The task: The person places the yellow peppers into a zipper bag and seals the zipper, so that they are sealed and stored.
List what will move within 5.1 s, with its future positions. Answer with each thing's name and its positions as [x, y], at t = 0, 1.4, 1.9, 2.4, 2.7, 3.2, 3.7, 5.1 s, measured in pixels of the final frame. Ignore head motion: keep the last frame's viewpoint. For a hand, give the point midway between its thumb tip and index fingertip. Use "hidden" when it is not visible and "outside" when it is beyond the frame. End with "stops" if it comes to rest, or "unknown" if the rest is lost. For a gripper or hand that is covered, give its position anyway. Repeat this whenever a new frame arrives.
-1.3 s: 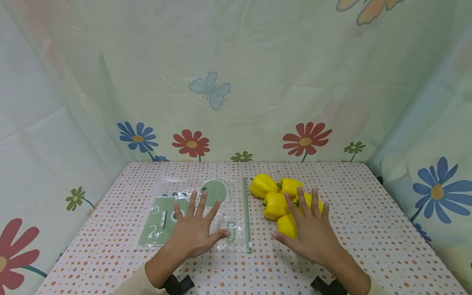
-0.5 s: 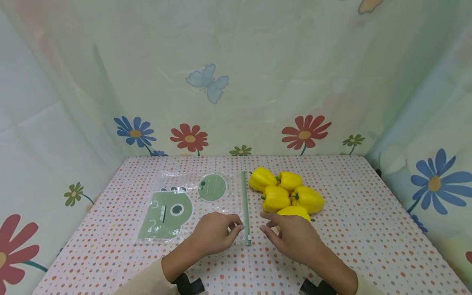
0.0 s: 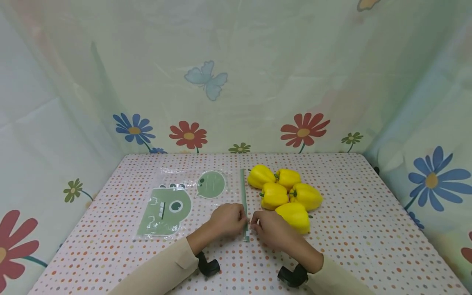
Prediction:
left hand: [255, 220] [252, 213] [253, 213] [251, 210] [251, 210] [251, 208] [248, 200] [258, 213]
right hand: [262, 228] [254, 214] stops

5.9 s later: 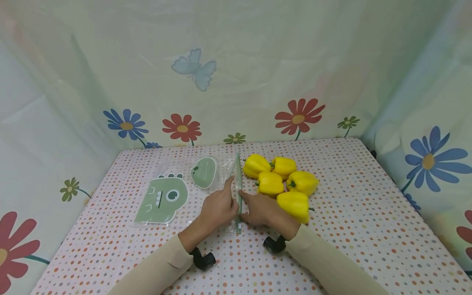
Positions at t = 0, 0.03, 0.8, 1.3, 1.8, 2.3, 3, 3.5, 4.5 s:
right hand: [250, 203] [250, 203] [250, 203] [250, 203] [254, 207] [284, 209] [314, 202] stops

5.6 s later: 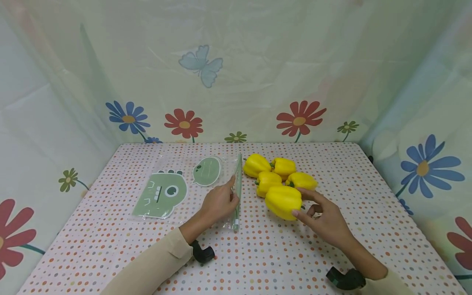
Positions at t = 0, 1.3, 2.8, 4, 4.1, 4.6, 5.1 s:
yellow bell pepper: [283, 202] [258, 194] [251, 184] [244, 189] [244, 188] [240, 185] [239, 185]
right hand: [305, 200] [277, 193] [270, 185] [260, 186] [259, 185] [256, 181] [255, 183]

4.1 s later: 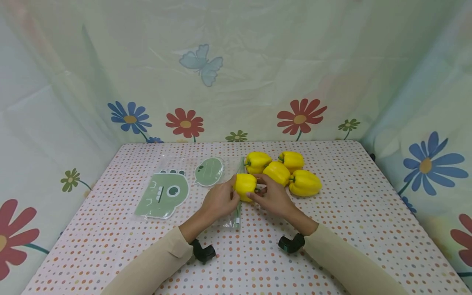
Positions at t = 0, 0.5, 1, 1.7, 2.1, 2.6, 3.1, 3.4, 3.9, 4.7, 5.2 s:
yellow bell pepper: [245, 187] [241, 184] [241, 184] [238, 180] [238, 179] [235, 178] [233, 176] [233, 176] [232, 175] [232, 174] [231, 171]
right hand: [260, 184] [257, 179] [257, 181] [255, 178] [255, 177] [253, 176] [252, 173] [252, 174] [252, 176] [252, 174] [252, 171]

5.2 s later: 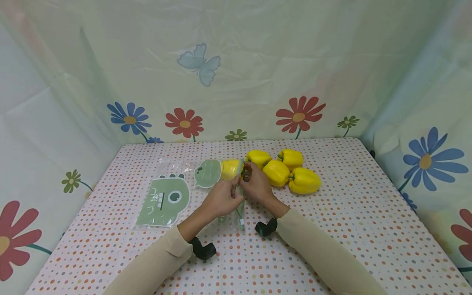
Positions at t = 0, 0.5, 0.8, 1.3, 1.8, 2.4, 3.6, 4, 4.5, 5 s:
right hand: [252, 170] [251, 170] [250, 171] [249, 172] [247, 171] [245, 172] [317, 170] [318, 174] stops

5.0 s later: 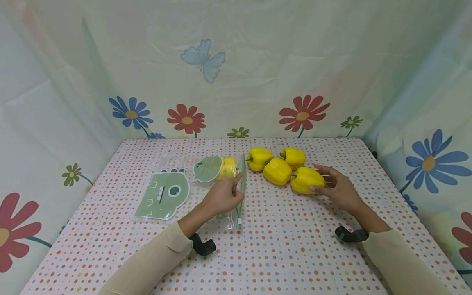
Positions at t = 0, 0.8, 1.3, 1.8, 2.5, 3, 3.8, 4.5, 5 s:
yellow bell pepper: [308, 180] [307, 182] [302, 185] [296, 189] [277, 190] [262, 187] [252, 186] stops
right hand: [322, 175] [322, 175] [315, 179] [308, 185] [288, 186] [272, 184] [262, 183] [266, 187] [269, 187]

